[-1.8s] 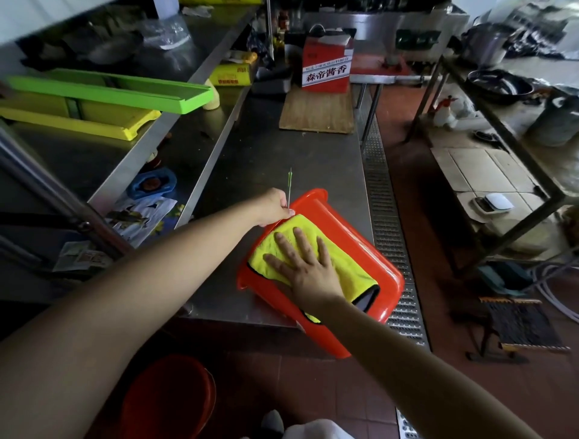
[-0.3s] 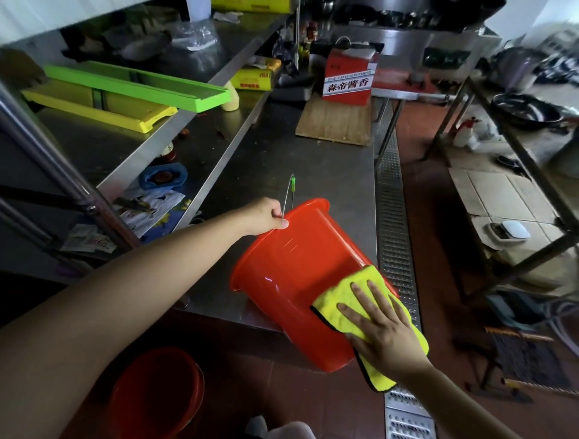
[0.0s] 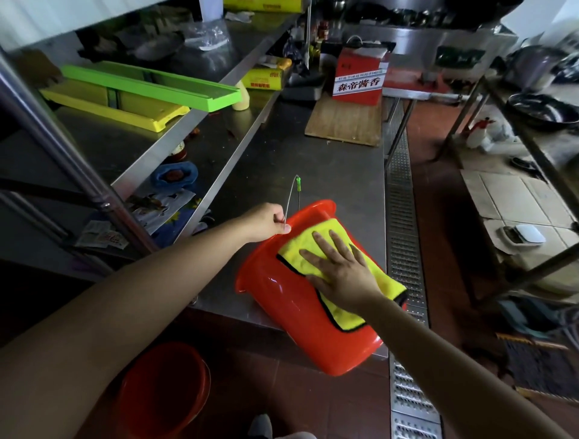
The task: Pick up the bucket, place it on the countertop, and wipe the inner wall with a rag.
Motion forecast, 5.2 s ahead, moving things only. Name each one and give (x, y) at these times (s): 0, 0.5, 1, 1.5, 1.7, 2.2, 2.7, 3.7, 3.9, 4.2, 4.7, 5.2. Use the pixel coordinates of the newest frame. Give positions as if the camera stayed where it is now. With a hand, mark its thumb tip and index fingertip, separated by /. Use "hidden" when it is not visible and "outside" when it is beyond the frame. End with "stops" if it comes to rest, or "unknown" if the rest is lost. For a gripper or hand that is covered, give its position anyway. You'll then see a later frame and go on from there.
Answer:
red plastic bucket with wire handle: (315, 285) (309, 290) (307, 293) (312, 288) (321, 291) (341, 286) (330, 288) (325, 272) (331, 271) (327, 273) (334, 270) (334, 271)
yellow rag with black trim: (342, 272) (374, 321) (321, 268) (365, 318) (359, 325) (364, 292) (339, 288) (361, 242) (325, 277) (353, 243) (334, 278) (361, 274)
left hand: (290, 228)/(278, 226) (278, 233)/(270, 234) (261, 248)/(251, 246) (283, 237)/(279, 220) (310, 207)/(298, 197) (298, 226)/(296, 220) (317, 211)/(317, 205) (306, 206)/(306, 199) (308, 207)/(306, 199) (306, 207)/(307, 200) (308, 205)/(307, 197) (311, 204)/(309, 197)
right hand: (310, 275)/(305, 248) (351, 329)/(346, 298) (285, 269)/(282, 240) (338, 327)/(332, 294) (335, 346)/(323, 309) (332, 294)/(330, 258) (302, 296)/(301, 264) (333, 229)/(336, 209) (292, 297)/(280, 269) (326, 237)/(325, 214) (302, 294)/(293, 267) (327, 279)/(327, 250)

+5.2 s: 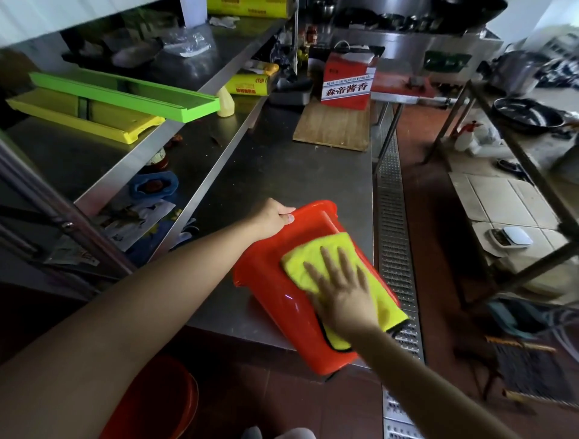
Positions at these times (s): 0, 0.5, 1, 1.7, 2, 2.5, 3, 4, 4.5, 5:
red plastic bucket with wire handle: (317, 285) (316, 284) (315, 284) (316, 282) (316, 281) (313, 283) (313, 285) (298, 292) (294, 301) (289, 302)
yellow rag with black trim: (344, 289) (370, 288) (371, 301) (327, 297) (315, 274) (352, 315) (334, 287) (350, 314) (316, 280) (348, 324)
left hand: (293, 216)/(292, 208) (291, 218)/(291, 208) (295, 217)/(295, 208) (297, 216)/(296, 209) (298, 214)/(298, 207) (293, 219)/(293, 209) (284, 221)/(286, 212) (260, 236)/(262, 227) (243, 250)/(245, 237) (236, 256)/(237, 246)
right hand: (310, 294)/(309, 264) (347, 277)/(349, 251) (350, 293)/(352, 266) (294, 306)/(287, 277) (286, 281)/(278, 253) (324, 325)/(319, 294) (303, 293)/(299, 264) (322, 315)/(319, 286) (284, 274)/(283, 246) (328, 331)/(318, 298)

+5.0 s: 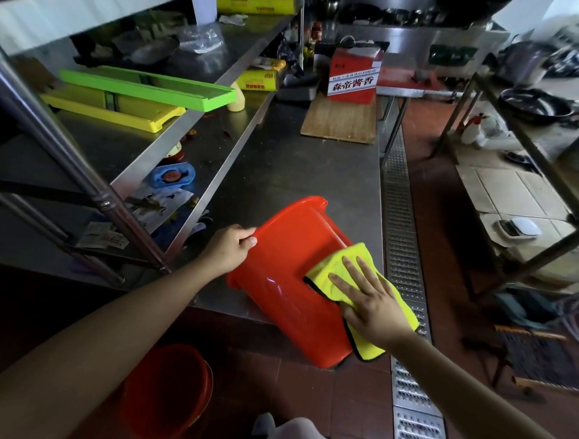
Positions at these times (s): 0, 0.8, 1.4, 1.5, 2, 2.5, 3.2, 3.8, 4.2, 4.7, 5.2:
red plastic bucket with wire handle: (305, 279) (309, 287) (326, 274) (327, 273) (327, 274) (324, 277) (323, 275) (326, 275) (327, 269) (323, 275) (324, 275)
yellow rag with black trim: (362, 298) (336, 296) (329, 270) (328, 269) (327, 269) (353, 241) (354, 247) (370, 259) (334, 299) (377, 288) (399, 294)
left hand: (254, 237)/(254, 229) (305, 204)/(305, 209) (316, 207)/(307, 201) (314, 204)/(307, 203) (313, 212)/(307, 212) (305, 216)/(299, 211) (307, 214)/(302, 210) (308, 212)/(304, 210) (305, 215)/(300, 213) (305, 214)/(301, 210) (307, 213)/(303, 209)
right hand: (343, 305)/(333, 274) (310, 302)/(303, 272) (296, 280)/(290, 251) (296, 279)/(290, 250) (294, 278)/(288, 250) (329, 236)/(322, 217) (329, 243)/(324, 223) (345, 250)/(341, 230) (304, 323)/(293, 296) (349, 288)/(351, 261) (387, 275)/(388, 257)

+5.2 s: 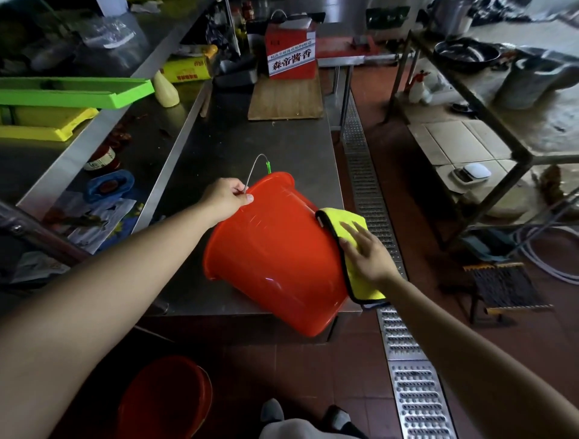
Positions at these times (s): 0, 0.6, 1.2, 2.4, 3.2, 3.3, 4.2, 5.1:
red plastic bucket with wire handle: (282, 253) (287, 255) (284, 252) (278, 261) (280, 258) (281, 259) (279, 253) (281, 232)
yellow rag with black trim: (356, 255) (274, 249) (325, 286) (288, 219) (312, 233) (295, 220) (349, 264) (376, 273)
left hand: (253, 196)/(249, 193) (250, 199)/(247, 198) (249, 200)/(244, 202) (239, 206)/(234, 207) (236, 208)/(235, 207) (235, 207)/(235, 207) (315, 277)/(295, 240) (329, 261)/(307, 205)
right hand: (341, 240)/(340, 222) (243, 265)/(231, 242) (305, 303)/(292, 275) (259, 220)/(251, 202) (285, 232)/(277, 212) (265, 217)/(259, 199) (332, 264)/(328, 233) (368, 269)/(367, 241)

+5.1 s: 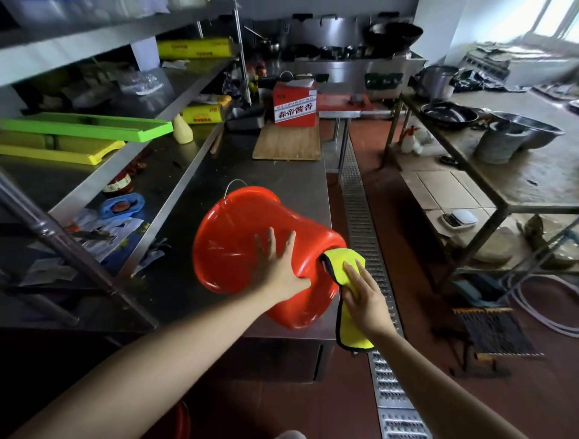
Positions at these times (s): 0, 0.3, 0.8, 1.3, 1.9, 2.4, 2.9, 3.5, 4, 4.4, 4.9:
red plastic bucket with wire handle: (270, 255) (281, 254) (261, 280) stops
yellow rag with black trim: (351, 296) (337, 264) (285, 256) (274, 251) (289, 244) (298, 246) (299, 250) (274, 267) (277, 281) (286, 281) (272, 240)
left hand: (308, 281)/(291, 230) (291, 246)/(261, 219) (238, 263)/(222, 267) (227, 280)/(220, 255) (229, 290)/(224, 272) (228, 289)/(223, 276) (232, 288)/(229, 273) (232, 289)/(225, 279) (232, 287)/(227, 276) (237, 291)/(229, 272) (240, 292)/(230, 268)
right hand: (344, 292)/(344, 266) (321, 267)/(318, 238) (262, 262)/(254, 240) (249, 253)/(249, 232) (266, 236)/(268, 220) (273, 236)/(277, 224) (283, 240)/(282, 226) (252, 260)/(248, 243) (255, 271)/(252, 260) (263, 283)/(247, 267) (251, 233)/(240, 226)

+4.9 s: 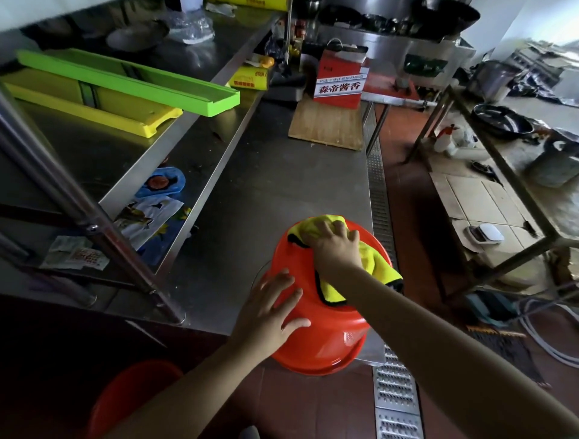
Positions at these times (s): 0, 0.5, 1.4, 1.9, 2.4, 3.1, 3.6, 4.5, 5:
yellow rag with black trim: (344, 259) (368, 323) (365, 298) (400, 305) (333, 276) (365, 243) (380, 308) (313, 282) (328, 246)
left hand: (308, 319)/(298, 288) (306, 320)/(291, 300) (307, 320)/(295, 291) (307, 319)/(297, 286) (296, 314)/(275, 274) (305, 314)/(299, 283) (306, 312)/(297, 282) (270, 310)/(261, 296) (293, 309)/(292, 285)
right hand: (320, 247)/(304, 234) (342, 314)/(321, 292) (345, 282)/(327, 265) (374, 287)/(356, 266) (309, 264)/(291, 247) (352, 224)/(337, 210) (377, 299)/(369, 279) (288, 276)/(265, 261) (315, 232)/(295, 219)

